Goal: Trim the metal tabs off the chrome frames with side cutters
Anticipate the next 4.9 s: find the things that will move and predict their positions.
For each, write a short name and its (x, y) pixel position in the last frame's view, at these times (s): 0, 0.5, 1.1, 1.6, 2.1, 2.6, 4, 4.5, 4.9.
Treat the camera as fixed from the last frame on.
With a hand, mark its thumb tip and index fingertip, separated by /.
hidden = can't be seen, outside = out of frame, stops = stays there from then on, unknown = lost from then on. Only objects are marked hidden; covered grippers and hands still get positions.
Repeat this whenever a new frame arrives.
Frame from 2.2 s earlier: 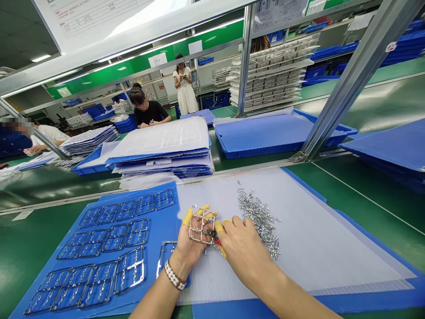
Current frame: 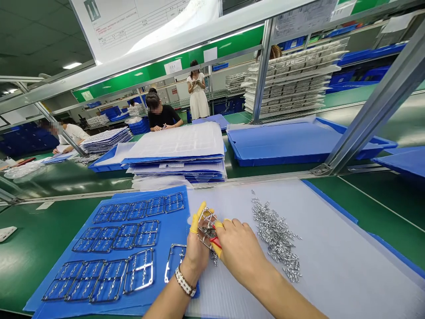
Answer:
red-handled side cutters: (214, 240) (229, 234) (228, 235) (236, 242) (232, 241) (223, 249) (240, 257) (256, 259) (223, 251)
chrome frame: (207, 229) (215, 237) (216, 235) (214, 235) (211, 232) (210, 232) (183, 261) stops
chrome frame: (174, 202) (174, 202) (174, 202) (174, 202) (174, 202) (174, 202) (173, 202) (178, 200) (203, 228)
left hand: (197, 214)/(204, 205) (204, 217)/(219, 213) (204, 218)/(218, 212) (201, 215)/(216, 213) (197, 215)/(211, 212) (198, 215)/(209, 211) (179, 220)/(180, 201) (180, 199)/(175, 180) (187, 207)/(205, 201)
right hand: (218, 237)/(219, 232) (230, 232)/(233, 226) (230, 232)/(232, 226) (238, 241)/(241, 236) (240, 242)/(238, 237) (231, 248)/(228, 244) (234, 258)/(226, 232) (253, 262)/(245, 238) (225, 245)/(215, 227)

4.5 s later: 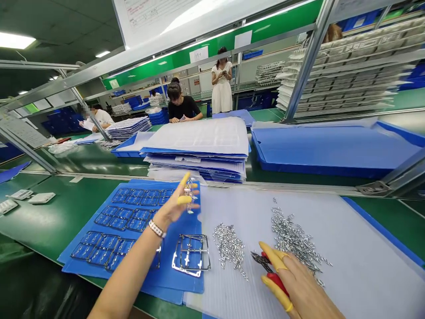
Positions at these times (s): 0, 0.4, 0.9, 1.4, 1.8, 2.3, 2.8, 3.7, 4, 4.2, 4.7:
red-handled side cutters: (271, 273) (234, 256) (216, 258) (224, 244) (222, 245) (221, 245) (227, 245) (230, 233) stops
chrome frame: (191, 195) (214, 227) (215, 233) (211, 226) (212, 227) (213, 228) (219, 233) (219, 236) stops
left hand: (194, 195)/(190, 174) (200, 203)/(219, 201) (203, 204)/(223, 205) (205, 208)/(223, 207) (205, 206)/(222, 204) (207, 208)/(223, 207) (215, 212)/(229, 213) (212, 212)/(230, 216) (214, 213)/(231, 216) stops
right hand: (266, 275)/(260, 248) (236, 250)/(228, 230) (225, 252)/(214, 242) (223, 241)/(220, 229) (223, 243)/(222, 233) (223, 241)/(223, 234) (227, 248)/(231, 239) (237, 234)/(230, 223) (235, 235)/(231, 223) (236, 234)/(232, 225) (237, 234)/(232, 228)

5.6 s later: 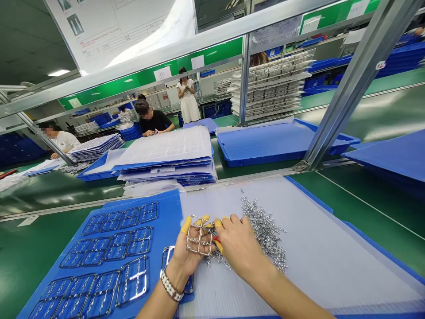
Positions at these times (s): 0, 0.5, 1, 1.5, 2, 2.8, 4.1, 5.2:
red-handled side cutters: (216, 237) (217, 248) (213, 249) (219, 225) (206, 239) (206, 243) (215, 236) (222, 247)
chrome frame: (201, 236) (198, 234) (200, 235) (201, 229) (193, 229) (196, 238) (201, 244) (200, 242)
left hand: (193, 216)/(209, 217) (189, 215)/(206, 213) (191, 215)/(207, 214) (210, 239)/(198, 211) (191, 223)/(186, 207) (175, 217)/(197, 211) (181, 218)/(201, 210) (179, 218)/(197, 210)
right hand: (224, 233)/(219, 229) (219, 245)/(219, 235) (221, 245)/(216, 243) (210, 227)/(211, 225) (213, 233)/(201, 224) (204, 244)/(205, 232) (216, 236)/(218, 231) (222, 246)/(225, 242)

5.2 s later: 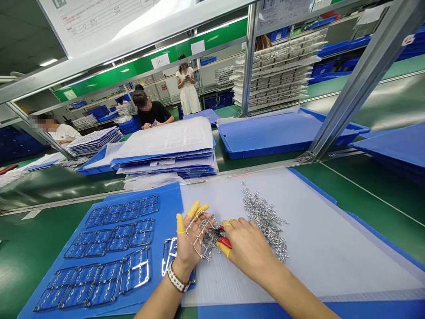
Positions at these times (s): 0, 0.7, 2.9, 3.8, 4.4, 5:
red-handled side cutters: (223, 238) (217, 247) (242, 250) (208, 237) (209, 239) (213, 227)
chrome frame: (201, 234) (198, 231) (169, 257) stops
chrome frame: (142, 232) (142, 232) (128, 221) (198, 222) (201, 225) (202, 228)
left hand: (180, 211)/(198, 203) (175, 211)/(194, 202) (135, 227)/(135, 199) (190, 209)/(202, 204) (196, 213)/(205, 207) (195, 211)/(208, 208)
right hand: (223, 238)/(226, 233) (218, 246)/(217, 238) (240, 250)/(229, 236) (210, 234)/(206, 222) (213, 236)/(211, 230) (217, 224)/(214, 215)

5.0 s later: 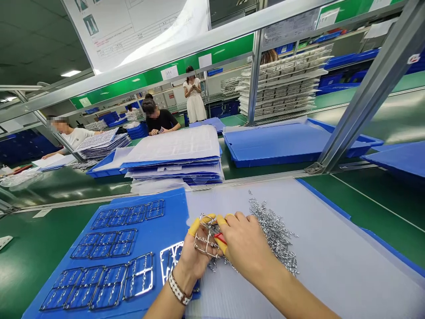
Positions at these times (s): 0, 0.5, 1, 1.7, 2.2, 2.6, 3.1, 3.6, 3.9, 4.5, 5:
red-handled side cutters: (219, 236) (217, 233) (231, 242) (226, 241) (229, 247) (221, 252) (232, 222) (199, 260) (212, 240) stops
chrome frame: (208, 236) (209, 236) (209, 237) (209, 236) (207, 234) (208, 234) (216, 232) (203, 227) (198, 232) stops
left hand: (201, 218)/(214, 215) (202, 219)/(216, 217) (201, 218)/(216, 215) (201, 219)/(215, 216) (199, 217)/(214, 215) (198, 217)/(213, 215) (220, 243)/(212, 215) (187, 216)/(202, 207) (184, 215)/(200, 207) (187, 216)/(199, 207) (190, 217)/(200, 207)
right hand: (224, 232)/(220, 223) (224, 231)/(221, 227) (236, 237)/(233, 230) (233, 234)/(229, 231) (233, 242)/(230, 232) (231, 249)/(225, 243) (222, 224)/(223, 226) (211, 253)/(197, 248) (209, 241)/(207, 228) (205, 242)/(209, 231) (209, 242)/(211, 235)

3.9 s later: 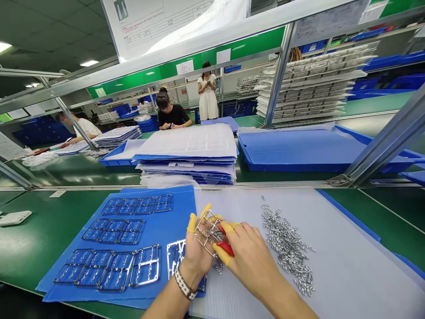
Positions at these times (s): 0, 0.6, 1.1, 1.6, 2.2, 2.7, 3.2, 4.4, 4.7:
red-handled side cutters: (222, 243) (219, 242) (219, 243) (232, 237) (231, 236) (241, 243) (244, 254) (231, 261) (234, 261)
chrome frame: (209, 232) (211, 233) (212, 233) (213, 236) (216, 238) (220, 241) (222, 244) (217, 239) (217, 240)
left hand: (195, 213)/(211, 207) (198, 215)/(210, 207) (201, 216)/(212, 208) (201, 215)/(215, 210) (206, 220)/(217, 214) (207, 219)/(221, 215) (206, 218)/(227, 217) (201, 219)/(218, 215) (200, 219)/(217, 214)
right hand: (219, 244)/(218, 229) (215, 244)/(219, 232) (219, 244)/(222, 237) (230, 238)/(231, 228) (232, 236)/(234, 231) (242, 241)/(244, 235) (245, 252)/(249, 248) (234, 259)/(234, 250) (235, 258)/(235, 249)

